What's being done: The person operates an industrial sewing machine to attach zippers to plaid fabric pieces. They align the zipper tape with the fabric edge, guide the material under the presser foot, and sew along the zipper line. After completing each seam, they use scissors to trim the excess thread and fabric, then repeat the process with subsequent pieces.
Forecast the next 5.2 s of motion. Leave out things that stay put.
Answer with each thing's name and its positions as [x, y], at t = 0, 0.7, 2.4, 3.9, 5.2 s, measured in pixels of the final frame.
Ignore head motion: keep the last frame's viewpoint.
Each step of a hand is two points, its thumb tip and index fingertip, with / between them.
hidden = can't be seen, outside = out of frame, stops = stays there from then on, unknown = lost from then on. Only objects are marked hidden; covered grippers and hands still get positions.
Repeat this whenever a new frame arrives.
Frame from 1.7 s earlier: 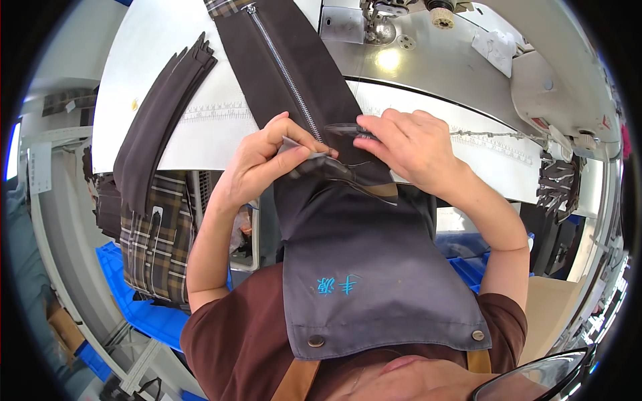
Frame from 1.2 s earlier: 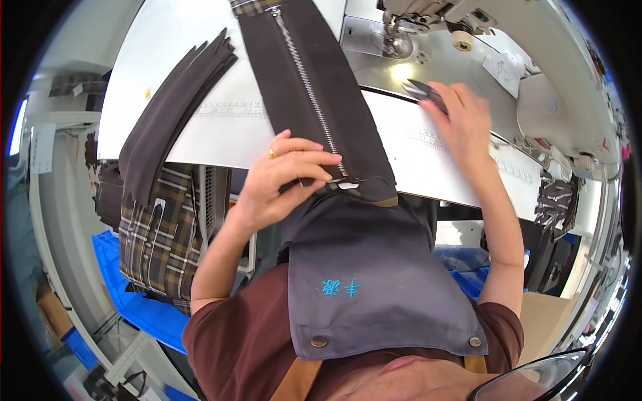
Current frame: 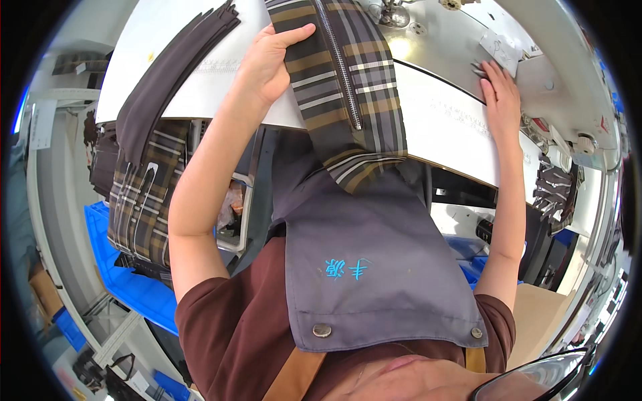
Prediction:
plaid panel with sewn zipper and dark lining: [343, 80] [124, 283] [126, 272] hidden hidden
thread snips: [483, 72] [486, 72] [496, 82] stops
plaid panel with zipper slot: [146, 190] [146, 190] [135, 162] [347, 75] [374, 81]
left hand: [310, 26]/[305, 19] [120, 290]/[108, 285] [120, 163]/[116, 157] outside [377, 53]/[380, 29]
right hand: [485, 80]/[486, 63] [491, 77]/[486, 65] [475, 86]/[484, 63] [383, 48]/[375, 32] [429, 32]/[427, 28]

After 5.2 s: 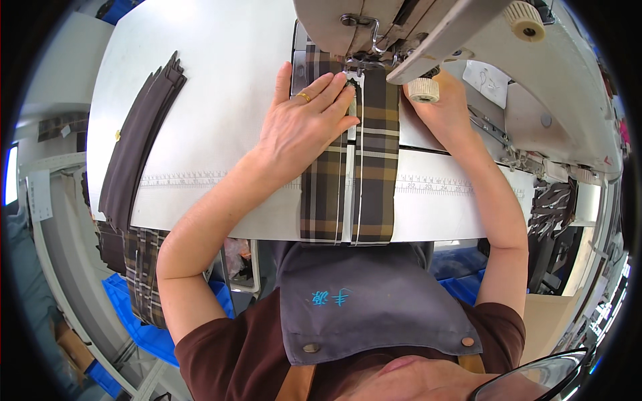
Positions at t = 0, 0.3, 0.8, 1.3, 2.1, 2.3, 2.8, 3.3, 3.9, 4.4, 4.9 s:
dark zipper with metal teeth: hidden hidden hidden hidden [472, 224] [417, 250] [364, 226] [368, 215] [360, 163] stops
left hand: [350, 121]/[348, 91] [347, 127]/[342, 94] [349, 129]/[348, 97] [326, 111]/[328, 91] [431, 225]/[443, 183] [395, 267]/[387, 262] [368, 257]/[385, 248] [377, 267]/[403, 247] [330, 111]/[331, 102] [330, 105]/[336, 94] [325, 106]/[340, 95]
right hand: [406, 81]/[404, 73] [403, 80]/[401, 75] [405, 79]/[405, 76] [442, 151]/[448, 140] [478, 231]/[476, 223] [437, 255]/[440, 248] [382, 201]/[364, 185] [390, 157]/[372, 144] [380, 116]/[374, 107] [373, 119]/[365, 109] [370, 118]/[364, 107]

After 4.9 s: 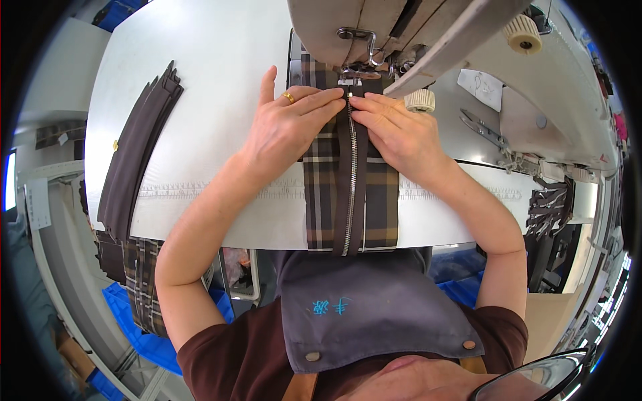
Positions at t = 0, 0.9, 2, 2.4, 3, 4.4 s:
plaid panel with zipper slot: [346, 172] [346, 172] [346, 172] [346, 172] [346, 172] [381, 194]
dark brown fabric strip: hidden hidden [279, 236] [274, 226] [320, 184] [321, 184]
left hand: [322, 115]/[336, 104] [333, 113]/[342, 101] [263, 263]/[278, 233] [254, 212]/[279, 192] [310, 121]/[341, 100] [306, 124]/[344, 103]
right hand: [366, 125]/[360, 115] [368, 124]/[363, 101] [361, 122]/[359, 103] [358, 126]/[356, 106] [357, 129]/[356, 107] [356, 129]/[351, 88]

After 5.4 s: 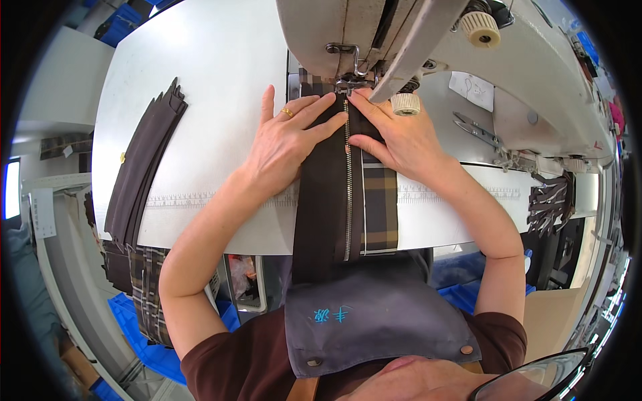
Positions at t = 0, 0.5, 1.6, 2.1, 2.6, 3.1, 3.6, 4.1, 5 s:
plaid panel with zipper slot: [378, 200] [378, 199] [378, 182] [375, 184] [376, 185] [378, 185] [379, 183] [379, 184] [380, 189]
left hand: [312, 138]/[343, 115] [313, 139]/[342, 115] [299, 132]/[343, 106] [299, 133]/[336, 107] [294, 130]/[338, 105] [306, 130]/[339, 105] [307, 128]/[342, 107] [310, 133]/[343, 111] [304, 124]/[342, 103]
right hand: [354, 139]/[356, 99] [351, 146]/[358, 102] [549, 162]/[565, 133] unknown

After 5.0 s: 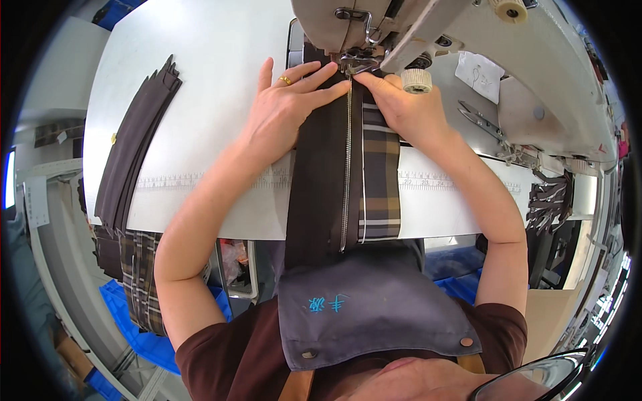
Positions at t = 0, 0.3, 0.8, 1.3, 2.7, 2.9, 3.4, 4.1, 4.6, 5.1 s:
plaid panel with zipper slot: [380, 172] [384, 172] [384, 172] [393, 170] [387, 179] [384, 182] [381, 184] [380, 165] [380, 162] [381, 155]
dark zipper with metal teeth: [348, 165] [348, 165] [357, 171] [375, 175] [361, 175] [358, 177] [351, 179] [351, 163] [349, 162] [350, 156]
left hand: [302, 103]/[343, 84] [308, 215]/[330, 198] [318, 207]/[327, 193] [310, 220]/[336, 202] [306, 231]/[332, 211] [305, 230]/[332, 209] [304, 228]/[335, 212] [295, 222]/[327, 213] [328, 125]/[334, 100] [327, 121]/[335, 92]
right hand: [375, 92]/[361, 79] [383, 224]/[376, 216] [370, 240]/[354, 232] [395, 236]/[380, 228] [371, 251]/[361, 242] [363, 257]/[356, 249] [353, 258]/[347, 252] [362, 237]/[347, 218] [361, 244]/[345, 228] [358, 241]/[346, 213]

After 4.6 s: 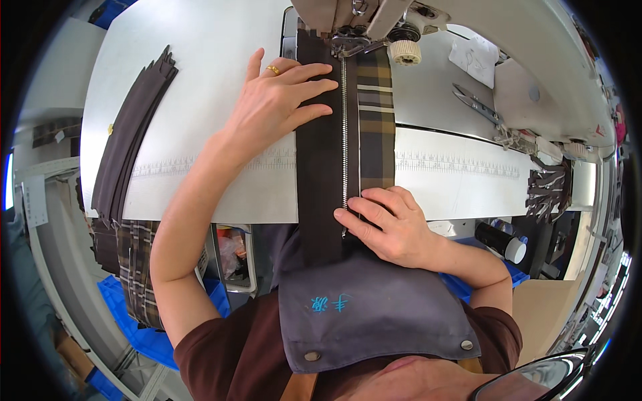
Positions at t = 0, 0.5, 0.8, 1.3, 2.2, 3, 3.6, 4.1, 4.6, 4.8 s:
plaid panel with zipper slot: [376, 145] [377, 139] [377, 127] [373, 104] [340, 140] [339, 126] stops
dark zipper with metal teeth: [345, 145] [346, 139] [344, 132] [342, 99] [342, 72] [344, 63] [344, 66] [344, 63] [339, 64] [337, 62]
dark brown fabric strip: [320, 148] [320, 145] [319, 138] [318, 134] [312, 54] [311, 40] stops
left hand: [323, 109]/[329, 84] [323, 106]/[330, 77] [327, 118]/[334, 81] [326, 106]/[329, 78] [324, 96]/[336, 77] [324, 77]/[336, 65] [326, 71]/[334, 65] [319, 71]/[331, 63] [322, 78]/[329, 64] [325, 78]/[330, 65]
right hand: [359, 230]/[341, 212] [355, 226]/[342, 196] [355, 224]/[341, 188] [355, 175]/[341, 149] [364, 111]/[343, 90] [365, 95]/[349, 78] [366, 54]/[359, 66] [363, 62]/[354, 55] [347, 78]/[346, 68] [341, 75]/[342, 65]

